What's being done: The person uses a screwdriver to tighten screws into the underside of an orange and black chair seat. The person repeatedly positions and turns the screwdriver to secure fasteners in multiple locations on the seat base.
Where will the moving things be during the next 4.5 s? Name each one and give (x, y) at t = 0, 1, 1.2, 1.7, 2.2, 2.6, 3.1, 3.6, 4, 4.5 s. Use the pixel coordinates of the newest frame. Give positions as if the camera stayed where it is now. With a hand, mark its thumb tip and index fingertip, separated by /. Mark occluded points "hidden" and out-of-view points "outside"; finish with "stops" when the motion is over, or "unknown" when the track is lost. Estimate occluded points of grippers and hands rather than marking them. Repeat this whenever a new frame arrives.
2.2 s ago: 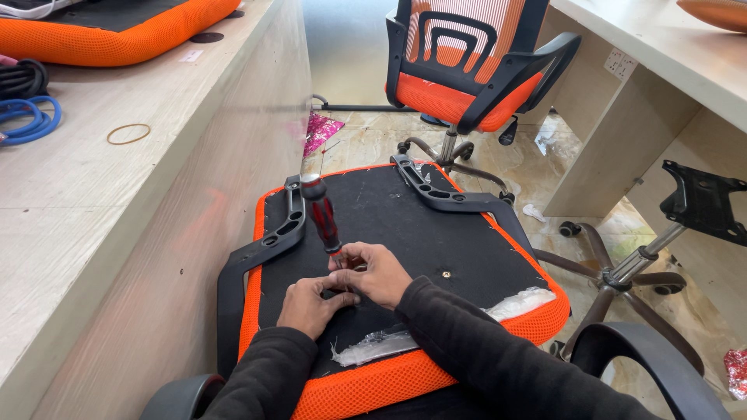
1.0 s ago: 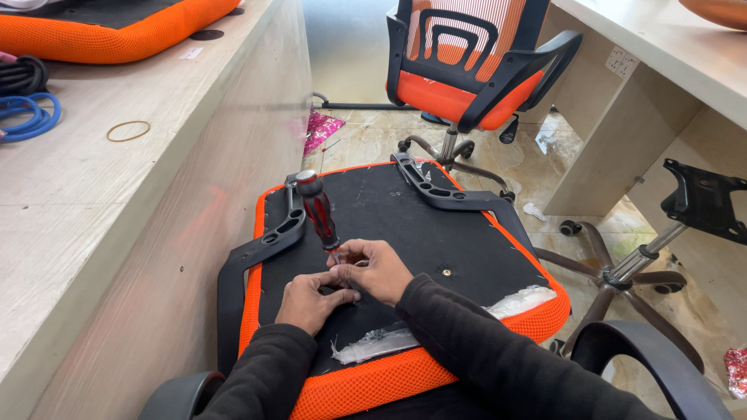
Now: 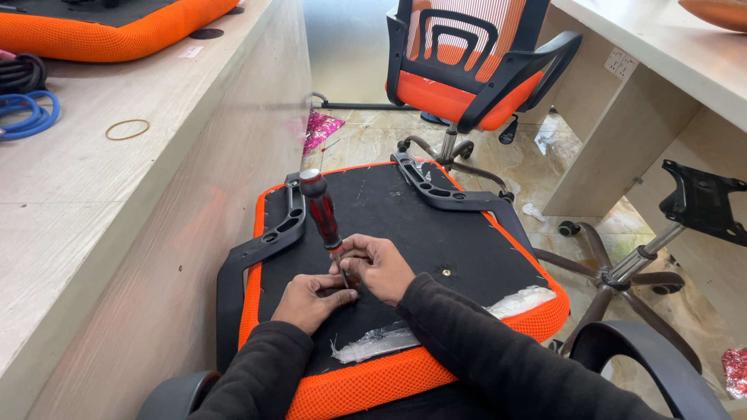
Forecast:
red and black screwdriver: (327, 226) (332, 220) (336, 221) (329, 221) (335, 217) (343, 214) (338, 214) stops
left hand: (354, 295)/(354, 283) (352, 289)/(352, 279) (349, 283)/(354, 268) (349, 285)/(352, 273) (352, 285)/(355, 274) (349, 279)/(353, 266) (351, 282)/(353, 270) (353, 283)/(351, 274) (360, 296)/(358, 283) (357, 297)/(360, 282)

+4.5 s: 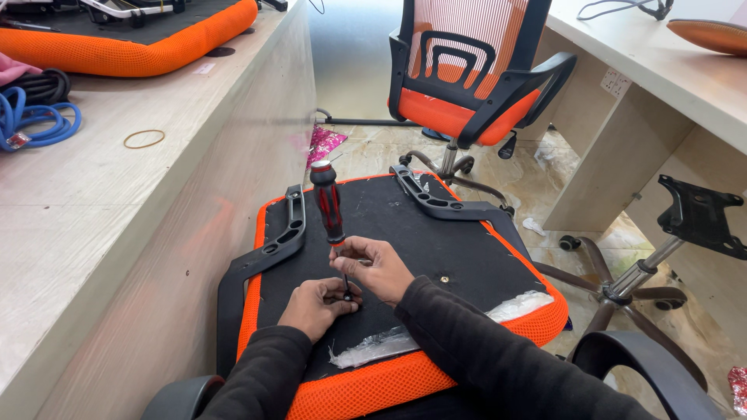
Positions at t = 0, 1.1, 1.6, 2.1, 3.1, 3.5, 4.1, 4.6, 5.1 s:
red and black screwdriver: (333, 224) (302, 267) (291, 265) (293, 264) (294, 261) (300, 263) (316, 269) (312, 272) (311, 274)
dark metal screw: (348, 299) (348, 301) hidden hidden (352, 305) (341, 301) (328, 307) (330, 310) (334, 307)
left hand: (355, 307)/(358, 292) (331, 264)/(335, 267) (318, 259)/(323, 268) (321, 259)/(325, 277) (294, 248)/(308, 265) (293, 251)/(310, 262) (305, 258)/(327, 264) (305, 260)/(327, 266) (304, 263)/(320, 272)
right hand: (338, 265)/(333, 258) (353, 277)/(339, 269) (333, 301)/(342, 291) (344, 306)/(345, 300) (343, 289)/(344, 290) (328, 287)/(338, 283) (325, 301)/(327, 288) (325, 300)/(325, 278) (337, 298)/(336, 265)

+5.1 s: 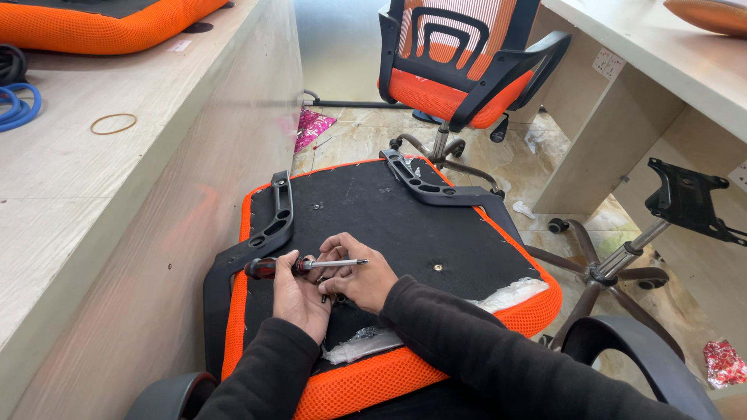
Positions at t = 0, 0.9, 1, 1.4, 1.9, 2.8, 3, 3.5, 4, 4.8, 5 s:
red and black screwdriver: (299, 266) (300, 264) (300, 264) (297, 268) (284, 271) (274, 263) (271, 261) (268, 261) (263, 259) stops
dark metal screw: (323, 299) (322, 290) (318, 293) (310, 301) (308, 299) hidden hidden hidden hidden hidden hidden
left hand: (291, 255)/(309, 264) (291, 250)/(309, 265) (290, 248)/(310, 262) (288, 253)/(304, 272) (275, 256)/(291, 268) (269, 244)/(285, 259) (270, 244)/(283, 259) (267, 240)/(280, 257) (263, 239)/(278, 256) (266, 237)/(282, 256) (269, 234)/(285, 254)
right hand: (326, 290)/(325, 257) (329, 286)/(322, 265) (324, 288)/(319, 265) (320, 301)/(312, 282) (326, 293)/(302, 273) (341, 285)/(334, 282) (337, 295)/(331, 288) (323, 310)/(338, 289) (329, 301)/(337, 285) (325, 307)/(338, 288) (327, 306)/(344, 286)

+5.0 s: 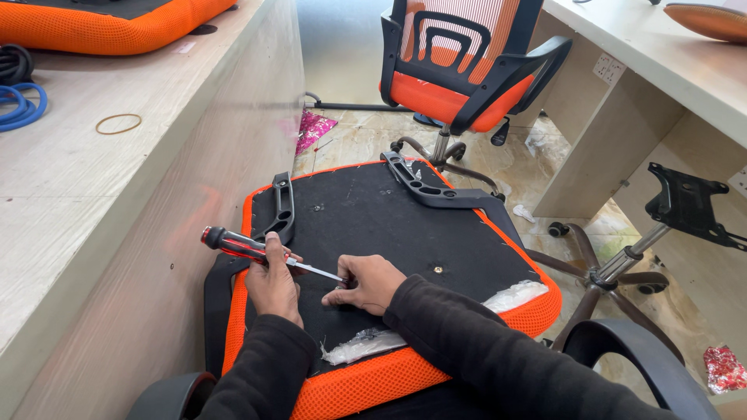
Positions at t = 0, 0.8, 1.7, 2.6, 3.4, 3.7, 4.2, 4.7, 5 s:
red and black screwdriver: (267, 254) (285, 246) (336, 218) (313, 221) (311, 222) (321, 218) stops
left hand: (272, 234)/(287, 254) (307, 231)/(310, 248) (300, 249)/(311, 254) (341, 284)/(336, 273) (339, 286)/(339, 280) (339, 285)/(340, 277) (338, 283)/(335, 275) (342, 281)/(346, 268) (341, 285)/(341, 278)
right hand: (328, 305)/(346, 286) (324, 280)/(327, 269) (337, 254)/(328, 256) (326, 260)/(320, 250) (325, 260)/(321, 255) (324, 262)/(317, 257) (328, 256)/(320, 256) (331, 257)/(322, 256) (328, 262)/(326, 258)

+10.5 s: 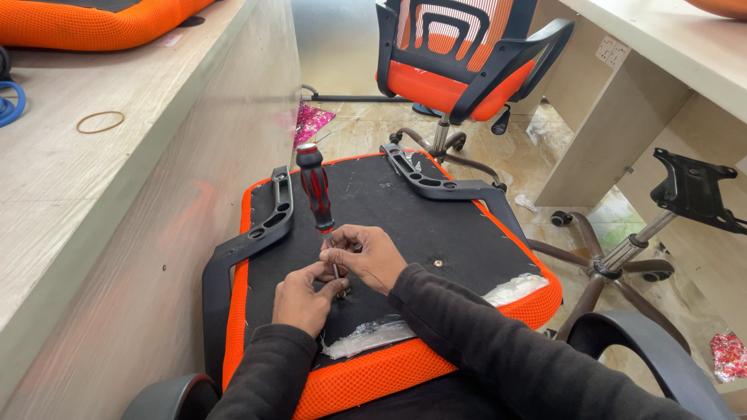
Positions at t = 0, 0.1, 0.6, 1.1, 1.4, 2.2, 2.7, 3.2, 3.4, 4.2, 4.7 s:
red and black screwdriver: (322, 212) (325, 212) (321, 214) (314, 220) (310, 225) (318, 218) stops

